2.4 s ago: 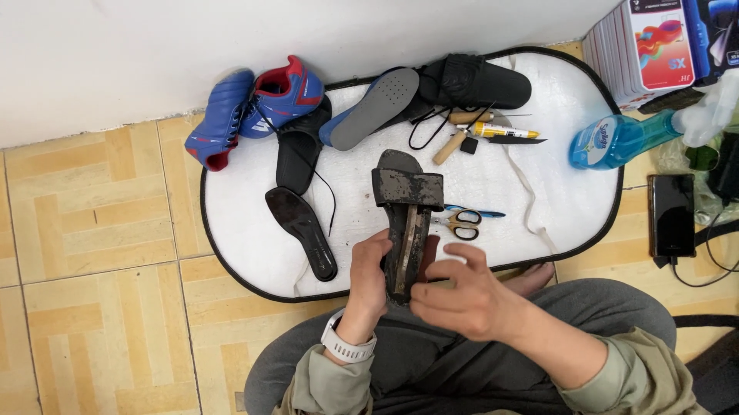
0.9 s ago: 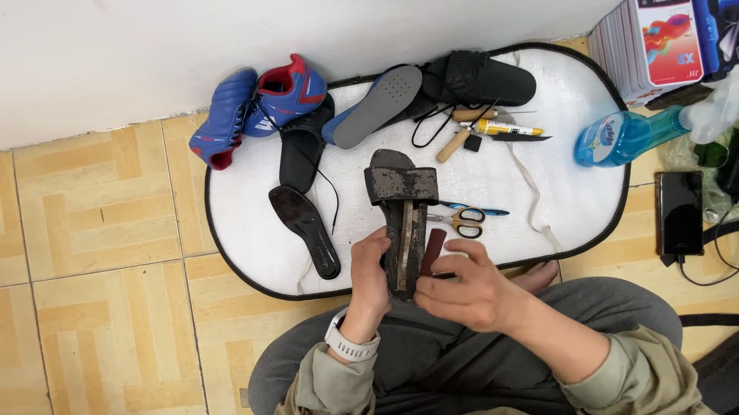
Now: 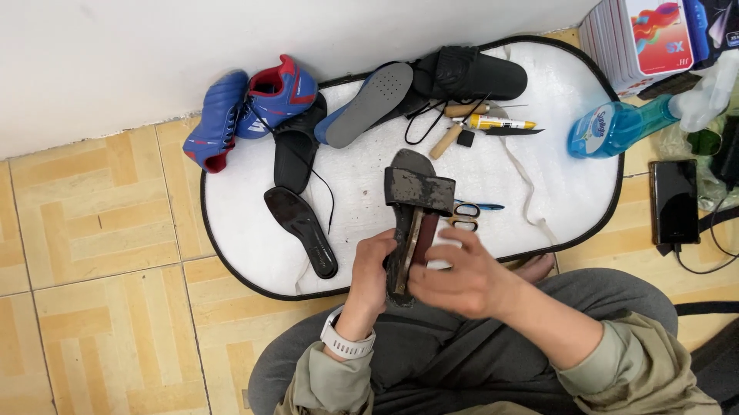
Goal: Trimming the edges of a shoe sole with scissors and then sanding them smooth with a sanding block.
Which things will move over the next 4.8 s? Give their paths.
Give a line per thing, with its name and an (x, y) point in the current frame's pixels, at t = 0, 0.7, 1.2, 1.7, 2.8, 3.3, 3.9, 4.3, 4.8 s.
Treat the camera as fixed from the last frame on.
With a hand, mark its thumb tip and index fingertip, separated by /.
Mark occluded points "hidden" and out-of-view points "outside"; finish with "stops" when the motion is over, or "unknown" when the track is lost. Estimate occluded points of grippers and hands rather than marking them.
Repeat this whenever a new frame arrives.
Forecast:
worn black slide sandal: (411, 221) (405, 219) (401, 214) (401, 214) (351, 209) (332, 215) (327, 219) (320, 218) (319, 216)
dark red sanding block: (425, 239) (439, 240) (440, 230) (449, 212) (433, 253) (433, 257) (434, 258) (439, 232) (426, 254)
left hand: (388, 237)/(406, 225) (384, 242)/(403, 224) (381, 244)/(398, 226) (382, 242)/(401, 224) (359, 254)/(375, 237) (357, 265)/(369, 249) (347, 267)/(352, 240) (347, 269)/(351, 243) (349, 268)/(361, 249)
right hand: (408, 292)/(412, 289) (412, 276)/(418, 282) (414, 270)/(418, 272) (423, 244)/(424, 250) (412, 290)/(405, 289) (407, 299)/(402, 288) (410, 291)/(405, 290) (423, 249)/(415, 251) (404, 289)/(397, 284)

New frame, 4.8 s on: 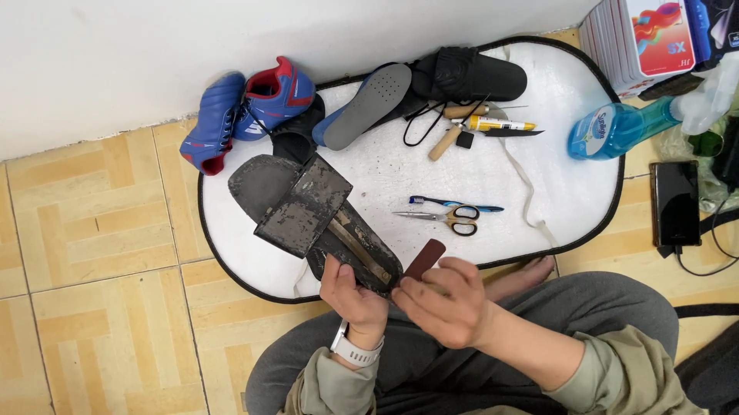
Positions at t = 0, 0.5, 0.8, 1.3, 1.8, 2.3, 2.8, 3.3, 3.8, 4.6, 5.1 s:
worn black slide sandal: (316, 221) (311, 223) (310, 224) (313, 223) (320, 221) (305, 222) (309, 219) (299, 226) (279, 232) (287, 222) (292, 221)
dark red sanding block: (424, 259) (418, 269) (433, 245) (423, 253) (424, 257) (422, 230) (415, 237) stops
yellow-handled scissors: (442, 218) (442, 218) (442, 218) (442, 218) (442, 218) (442, 218) (447, 227) (456, 238) (424, 296) (433, 288) (427, 288)
left hand: (347, 273)/(359, 254) (338, 269)/(342, 241) (338, 271)/(341, 240) (338, 273)/(350, 250) (337, 266)/(348, 243) (323, 260)/(323, 230) (323, 252)/(325, 223) (313, 260)/(298, 222) (302, 264)/(297, 218) (314, 256)/(309, 214) (315, 250)/(315, 213)
right hand: (402, 295)/(395, 290) (398, 311)/(385, 307) (413, 288)/(399, 279) (402, 297)/(397, 291) (403, 300)/(398, 295) (421, 224)/(424, 228) (465, 218)/(464, 209) (472, 233)/(476, 231) (447, 291)/(461, 246) (449, 287)/(482, 274) (451, 285)/(479, 274)

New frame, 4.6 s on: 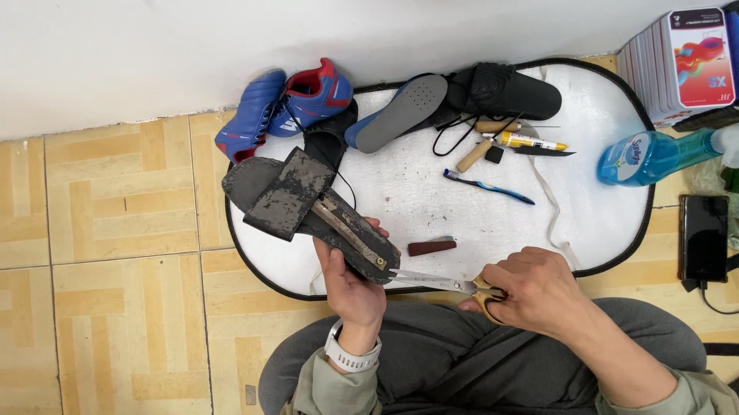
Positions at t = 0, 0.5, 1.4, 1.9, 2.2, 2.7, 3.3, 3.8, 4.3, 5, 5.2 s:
worn black slide sandal: (312, 216) (316, 215) (329, 212) (332, 213) (332, 213) (332, 215) (328, 214) (331, 215) (335, 216) (323, 223) (318, 228)
left hand: (334, 251)/(333, 210) (336, 246)/(340, 210) (342, 246)/(347, 209) (344, 244)/(349, 208) (345, 246)/(351, 209) (344, 248)/(347, 209) (344, 249)/(344, 210) (346, 249)/(345, 210) (350, 250)/(353, 211) (347, 259)/(336, 217) (346, 264)/(328, 222)

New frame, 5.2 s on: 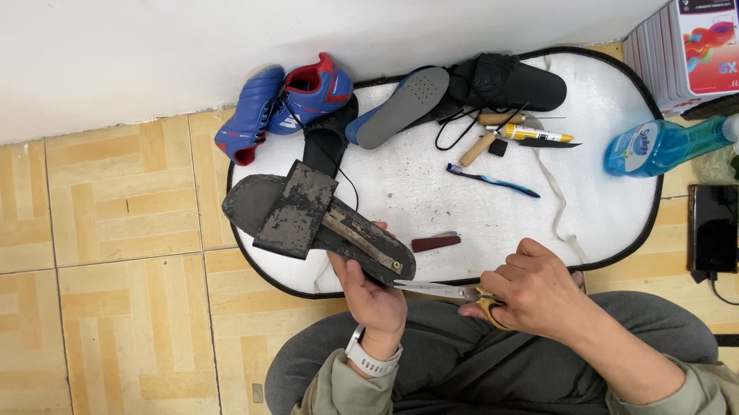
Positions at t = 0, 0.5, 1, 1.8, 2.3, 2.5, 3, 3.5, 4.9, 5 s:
worn black slide sandal: (319, 226) (315, 232) (317, 229) (320, 228) (320, 228) (320, 228) (319, 232) (316, 235) (320, 252) (311, 259)
yellow-handled scissors: (469, 294) (474, 291) (477, 295) (476, 292) (476, 296) (476, 296) (475, 295) (475, 292) (428, 291) (432, 288)
left hand: (348, 262)/(329, 219) (345, 266)/(321, 226) (348, 266)/(324, 224) (348, 265)/(330, 223) (349, 267)/(331, 223) (349, 268)/(328, 224) (351, 266)/(327, 226) (348, 270)/(321, 227) (335, 273)/(327, 229) (340, 282)/(320, 236)
right hand: (463, 300)/(500, 293) (465, 305)/(505, 291) (468, 307)/(509, 296) (474, 294)/(508, 293) (474, 297)/(508, 295) (473, 298)/(508, 295) (467, 300)/(508, 293) (475, 292)/(507, 293) (411, 333)/(443, 301) (416, 327)/(446, 302)

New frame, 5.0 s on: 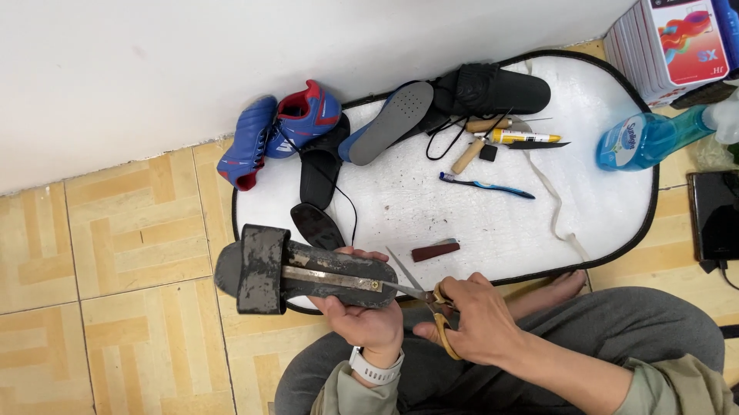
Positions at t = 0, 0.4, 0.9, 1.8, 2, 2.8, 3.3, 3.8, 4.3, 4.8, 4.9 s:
worn black slide sandal: (304, 277) (286, 304) (285, 310) (283, 320) (283, 324) (281, 308) (279, 312) (283, 304) (284, 299) (286, 294) (287, 293)
yellow-handled scissors: (427, 296) (428, 295) (432, 295) (437, 291) (438, 291) (442, 289) stops
left hand: (333, 296)/(312, 254) (342, 311)/(319, 270) (348, 314)/(323, 276) (349, 316)/(328, 280) (350, 320)/(323, 285) (342, 316)/(305, 277) (341, 316)/(310, 278) (350, 309)/(312, 269) (345, 308)/(308, 269) (348, 305)/(318, 262) (348, 304)/(320, 261)
right hand: (414, 336)/(443, 310) (416, 322)/(449, 307) (408, 317)/(444, 299) (429, 306)/(464, 295) (432, 302)/(464, 292) (434, 305)/(466, 292) (436, 301)/(468, 294) (439, 290)/(470, 290) (439, 301)/(471, 288) (444, 291)/(475, 290) (444, 290)/(475, 288)

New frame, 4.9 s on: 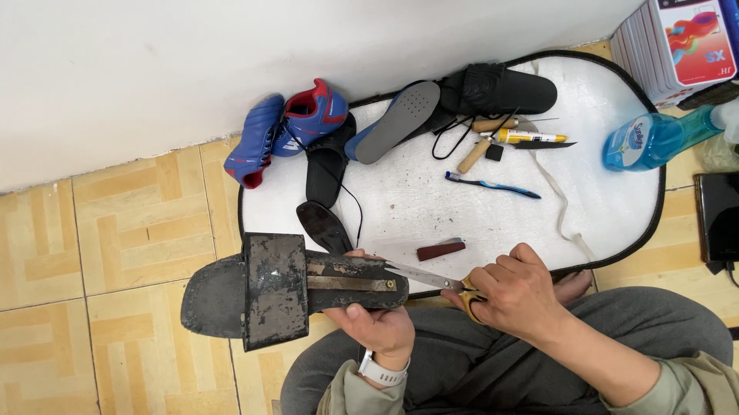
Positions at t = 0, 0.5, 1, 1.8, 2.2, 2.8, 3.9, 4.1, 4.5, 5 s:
worn black slide sandal: (293, 289) (294, 288) (291, 287) (293, 285) (292, 288) (306, 270) (364, 234) (364, 241) (367, 246) (365, 248)
left hand: (354, 301)/(326, 258) (354, 303)/(328, 259) (349, 301)/(324, 260) (353, 300)/(328, 259) (352, 301)/(322, 260) (350, 297)/(325, 252) (383, 273)/(379, 244) (394, 273)/(381, 248) (396, 272)/(385, 249) (395, 273)/(385, 253)
right hand: (449, 288)/(480, 287) (448, 293)/(479, 287) (447, 294)/(483, 288) (449, 296)/(483, 290) (453, 288)/(487, 287) (452, 289)/(488, 280) (454, 312)/(483, 307) (464, 311)/(487, 313) (469, 315)/(491, 317) (464, 315)/(491, 318)

